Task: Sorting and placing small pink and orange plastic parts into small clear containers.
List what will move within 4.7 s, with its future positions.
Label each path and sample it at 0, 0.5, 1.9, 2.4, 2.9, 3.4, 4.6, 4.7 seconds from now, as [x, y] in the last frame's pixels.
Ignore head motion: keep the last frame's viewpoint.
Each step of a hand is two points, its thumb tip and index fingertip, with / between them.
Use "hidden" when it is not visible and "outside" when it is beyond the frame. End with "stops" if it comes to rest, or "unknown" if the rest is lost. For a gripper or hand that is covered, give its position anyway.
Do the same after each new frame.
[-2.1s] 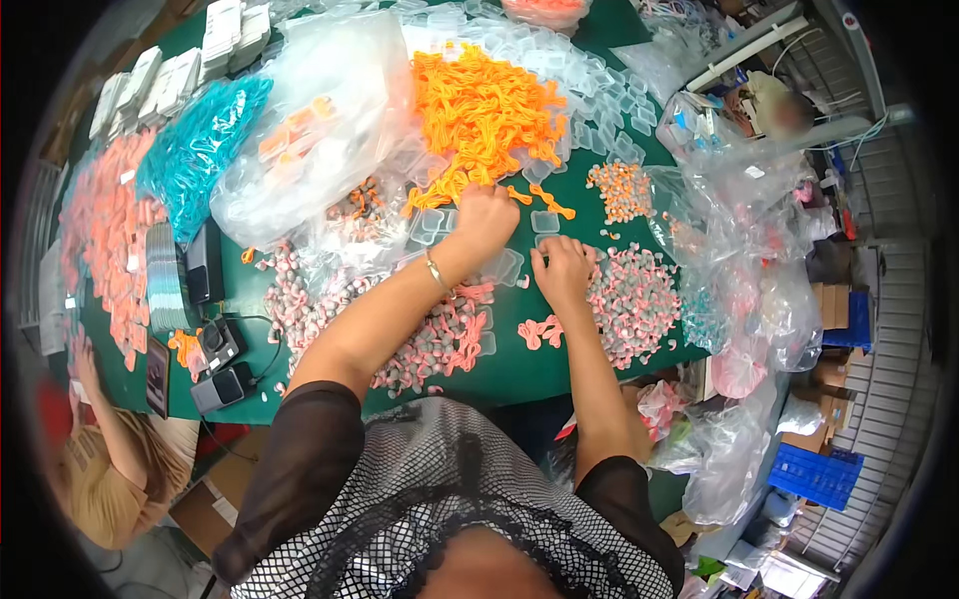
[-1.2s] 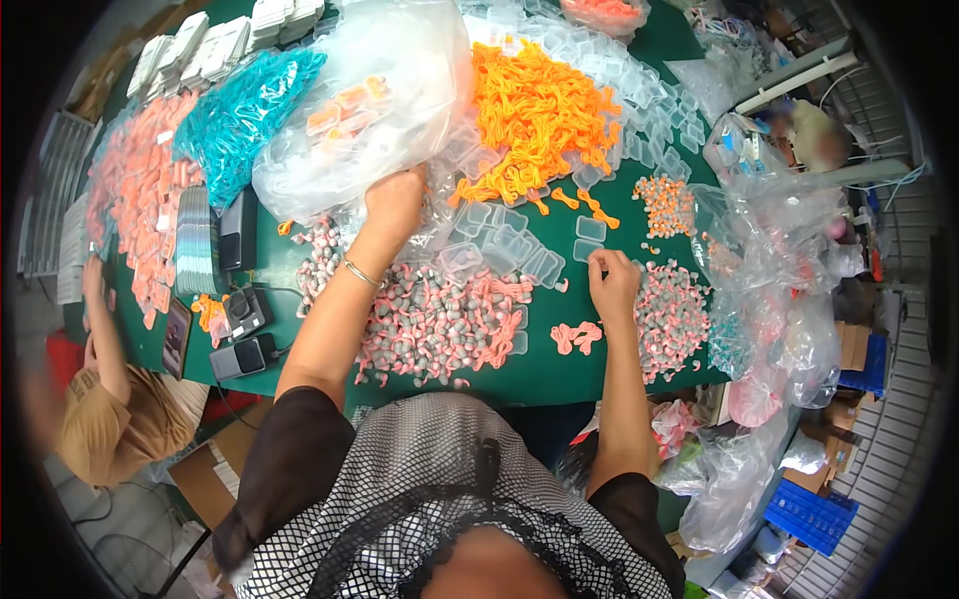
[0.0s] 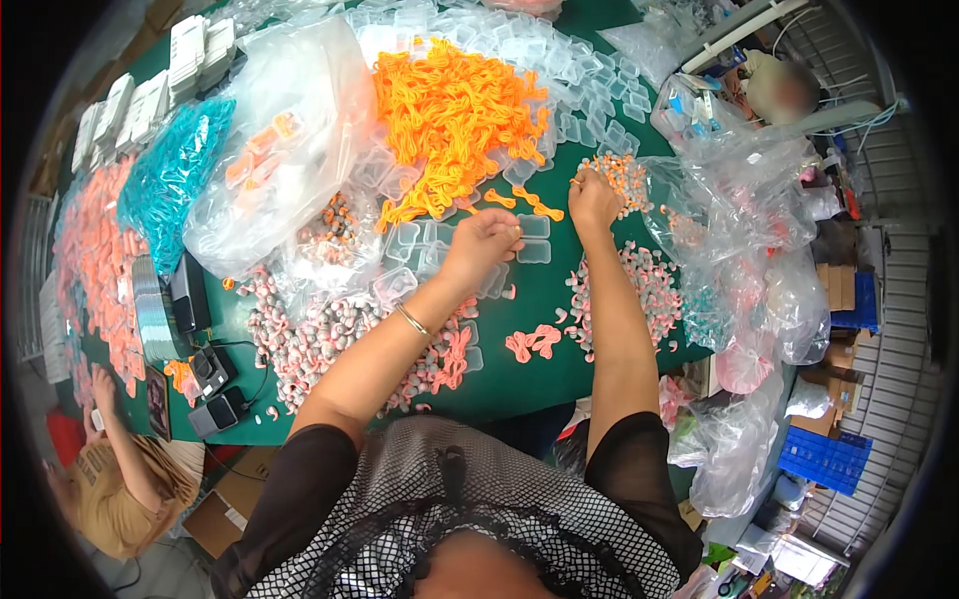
clear hinged plastic container: [533, 238] [533, 238] [536, 239] [538, 241] [536, 252] [538, 264] hidden hidden
clear hinged plastic container: hidden hidden hidden hidden hidden hidden [505, 248] [536, 237]
bundled orange cord: [548, 211] [548, 211] [538, 247] [540, 246] [537, 250] hidden hidden hidden
small orange and gray earplug: [518, 229] [531, 248] hidden hidden hidden hidden hidden hidden
small orange and gray earplug: [577, 181] [546, 251] hidden hidden hidden hidden hidden hidden
left hand: [516, 233]/[521, 226] [531, 250]/[527, 245] [524, 265]/[528, 236] [522, 265]/[527, 237] [520, 262]/[531, 218] [531, 265]/[521, 253] [379, 239]/[380, 229] [366, 222]/[364, 214]
right hand: [575, 184]/[580, 179] [546, 255]/[549, 245] [549, 248]/[549, 238] [552, 238]/[549, 225] [545, 241]/[550, 225] [536, 270]/[537, 252] [520, 255]/[525, 235] [540, 251]/[546, 231]

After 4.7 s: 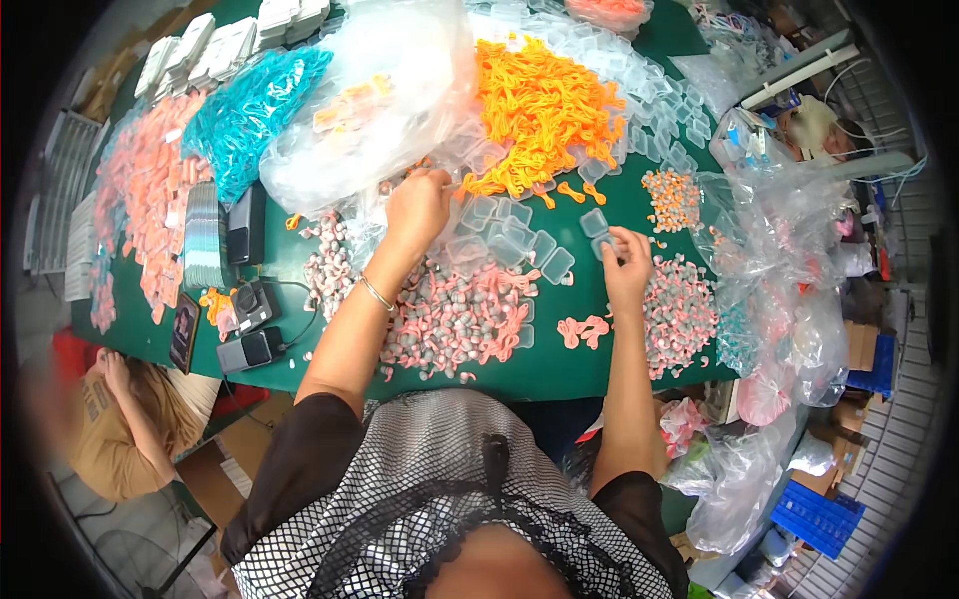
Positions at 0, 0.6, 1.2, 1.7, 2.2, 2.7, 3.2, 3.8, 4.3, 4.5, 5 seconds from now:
bundled orange cord: [593, 193] [593, 193] [593, 193] [593, 193] [593, 193] [593, 193] [593, 193] [593, 193] [604, 205] [606, 238] [594, 245]
small orange and gray earplug: hidden hidden hidden hidden [635, 218] [621, 243] [603, 246] [594, 251] hidden hidden hidden
small orange and gray earplug: hidden hidden hidden hidden hidden [425, 161] [590, 245] [587, 252] hidden hidden hidden
left hand: [445, 190]/[443, 183] [428, 184]/[427, 175] [420, 192]/[424, 187] [422, 197]/[424, 192] [420, 194]/[421, 186] [434, 186]/[437, 175] [586, 249]/[587, 241] [583, 255]/[587, 243] [578, 268]/[584, 244] [577, 262]/[590, 227] [575, 261]/[585, 237]
right hand: [600, 248]/[608, 230] [593, 253]/[594, 241] [655, 221]/[656, 212] [646, 200]/[648, 193] [631, 224]/[634, 211] [620, 247]/[622, 234] [604, 251]/[606, 239] [603, 248]/[600, 241] [606, 218]/[609, 207] [612, 247]/[614, 237] [603, 251]/[598, 241]

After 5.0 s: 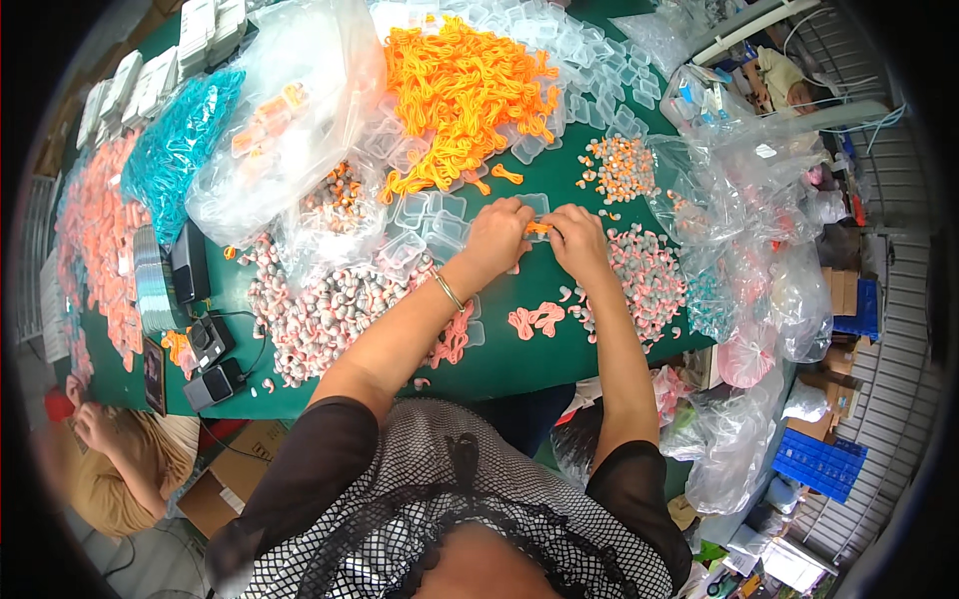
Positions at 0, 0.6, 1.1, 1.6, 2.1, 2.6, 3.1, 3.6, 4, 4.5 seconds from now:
clear hinged plastic container: [535, 217] [538, 220] [539, 225] [542, 228] [525, 237] [258, 127] hidden hidden hidden hidden
clear hinged plastic container: [491, 247] [491, 247] [491, 247] [491, 247] [491, 247] [491, 247] [494, 235] [517, 226] [530, 221] [527, 226]
left hand: [523, 245]/[531, 219] [524, 245]/[528, 221] [526, 241]/[534, 200] [531, 238]/[533, 219] [510, 241]/[504, 228] [264, 121]/[258, 115] [342, 216]/[348, 200] [349, 199]/[351, 175] [342, 202]/[343, 177] [413, 210]/[417, 193]
right hand: [552, 231]/[545, 221] [545, 215]/[547, 194] [551, 214]/[556, 205] [550, 238]/[550, 219] [525, 250]/[531, 218] [505, 239]/[507, 219] [519, 230]/[516, 221] [544, 224]/[544, 214] [558, 217]/[559, 212] [588, 189]/[589, 183]

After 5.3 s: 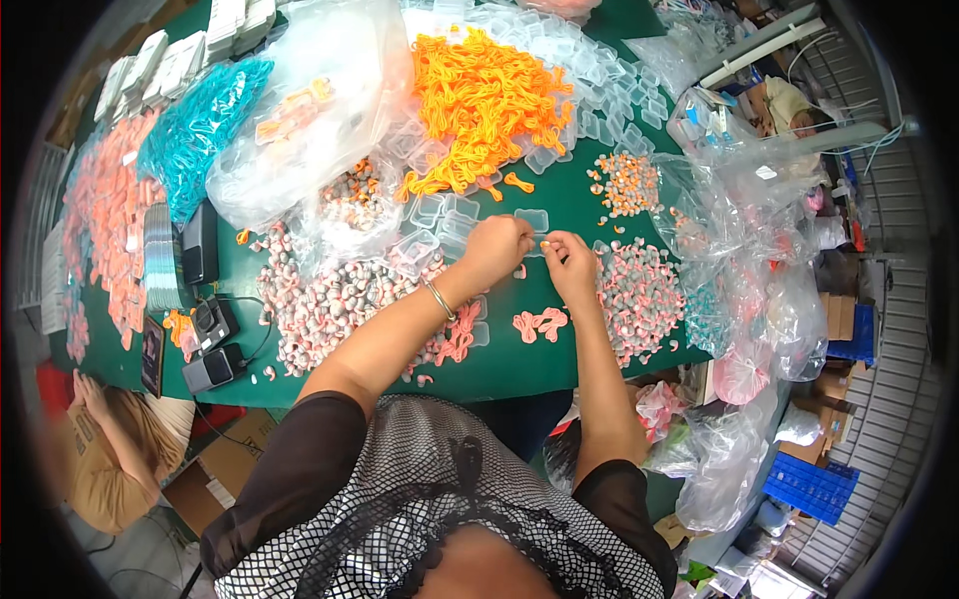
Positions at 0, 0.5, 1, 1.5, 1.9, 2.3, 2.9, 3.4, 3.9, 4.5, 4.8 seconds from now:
clear hinged plastic container: [532, 232] [534, 230] [536, 232] [535, 232] [542, 234] [544, 239] [416, 156] [274, 119] hidden hidden hidden
clear hinged plastic container: hidden hidden hidden hidden hidden hidden hidden [487, 235] [541, 222] stops
bundled orange cord: [518, 183] [518, 183] [532, 190] [535, 241] [539, 242] hidden hidden hidden hidden hidden hidden
left hand: [530, 243]/[528, 237] [530, 255]/[526, 237] [521, 259]/[525, 238] [521, 257]/[526, 232] [523, 257]/[529, 220] [534, 249]/[537, 229] [425, 169]/[418, 156] [282, 121]/[271, 111] [368, 202]/[372, 191] [364, 193]/[369, 184] [360, 188]/[368, 178]
right hand: [546, 247]/[550, 238] [549, 243]/[549, 236] [541, 196]/[544, 187] [547, 244]/[547, 236] [552, 227]/[555, 211] [546, 253]/[551, 232] [485, 243]/[494, 206] [495, 247]/[500, 227] [546, 237]/[545, 228] [536, 253]/[540, 237] [591, 213]/[592, 206]

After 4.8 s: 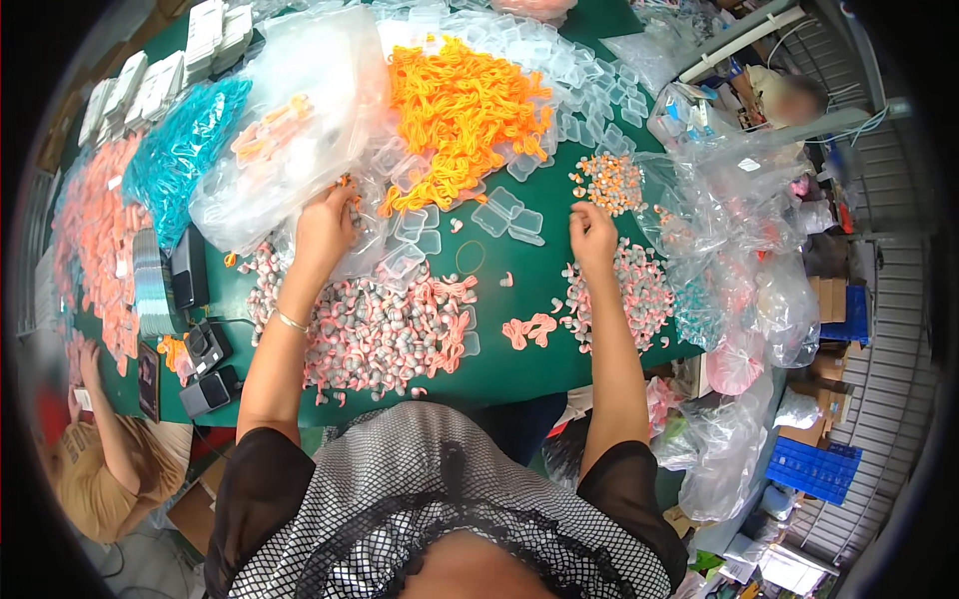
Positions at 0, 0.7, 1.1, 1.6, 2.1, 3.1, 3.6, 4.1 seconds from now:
bundled orange cord: hidden hidden hidden hidden hidden [535, 155] [538, 236] [523, 242]
small orange and gray earplug: [345, 181] [480, 200] [505, 219] [523, 237] hidden hidden hidden hidden
small orange and gray earplug: hidden [580, 183] [564, 216] [558, 224] [535, 252] hidden hidden hidden
left hand: [344, 205]/[351, 194] [462, 211]/[475, 197] [505, 222]/[508, 217] [517, 238]/[520, 234] [515, 248]/[514, 246] [515, 255]/[518, 244] [514, 251]/[519, 217] [512, 253]/[516, 229]
right hand: [575, 216]/[575, 209] [576, 198]/[580, 195] [562, 218]/[564, 213] [556, 225]/[556, 220] [540, 251]/[538, 244] [537, 163]/[544, 154] [540, 243]/[541, 232] [531, 245]/[531, 237]

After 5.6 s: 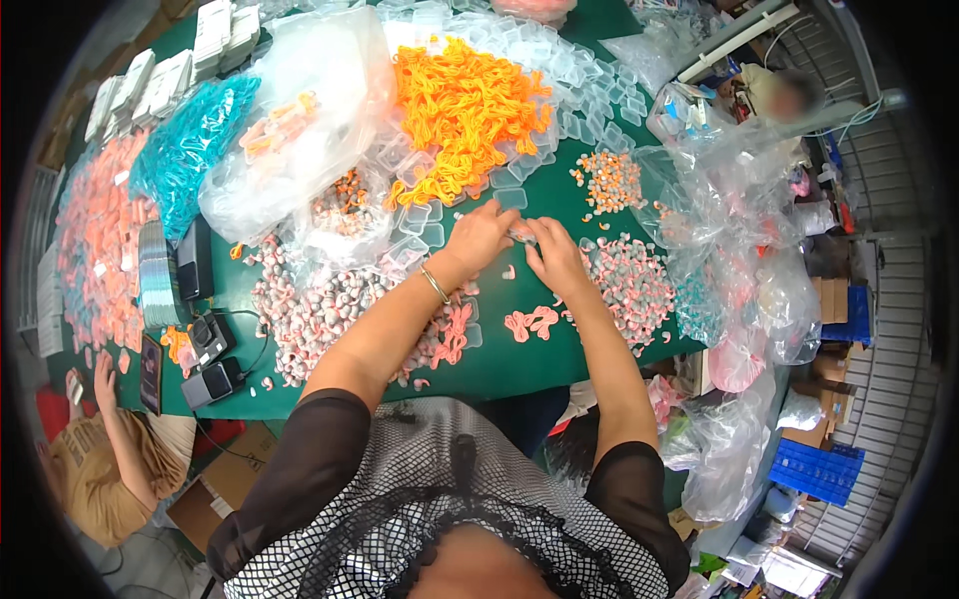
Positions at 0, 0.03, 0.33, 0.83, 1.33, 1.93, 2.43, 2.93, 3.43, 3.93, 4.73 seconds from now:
clear hinged plastic container: [521, 231] [521, 231] [530, 243] [335, 148] [278, 126] hidden hidden hidden hidden hidden hidden
clear hinged plastic container: [508, 190] [508, 190] [508, 190] [505, 191] [517, 207] [523, 221] [529, 226] [525, 225] [524, 222] [519, 239] [525, 227]
bundled orange cord: hidden hidden hidden hidden hidden hidden hidden hidden hidden [483, 188] [530, 231]
small orange and gray earplug: hidden hidden hidden hidden hidden [484, 213] [515, 231] [520, 239] hidden hidden hidden
left hand: [513, 238]/[517, 219] [513, 237]/[517, 219] [516, 247]/[514, 234] [338, 144]/[330, 136] [274, 138]/[268, 117] [485, 215]/[485, 203] [513, 234]/[515, 227] [516, 236]/[518, 234] [515, 248]/[523, 228] stops
right hand: [530, 249]/[531, 223] [529, 247]/[531, 223] [527, 251]/[528, 233] [514, 215]/[518, 195] [512, 224]/[524, 201] [520, 249]/[522, 236] [592, 219]/[592, 215] [531, 241]/[534, 239] [534, 226]/[536, 223] [491, 194]/[486, 183] [540, 235]/[543, 229]

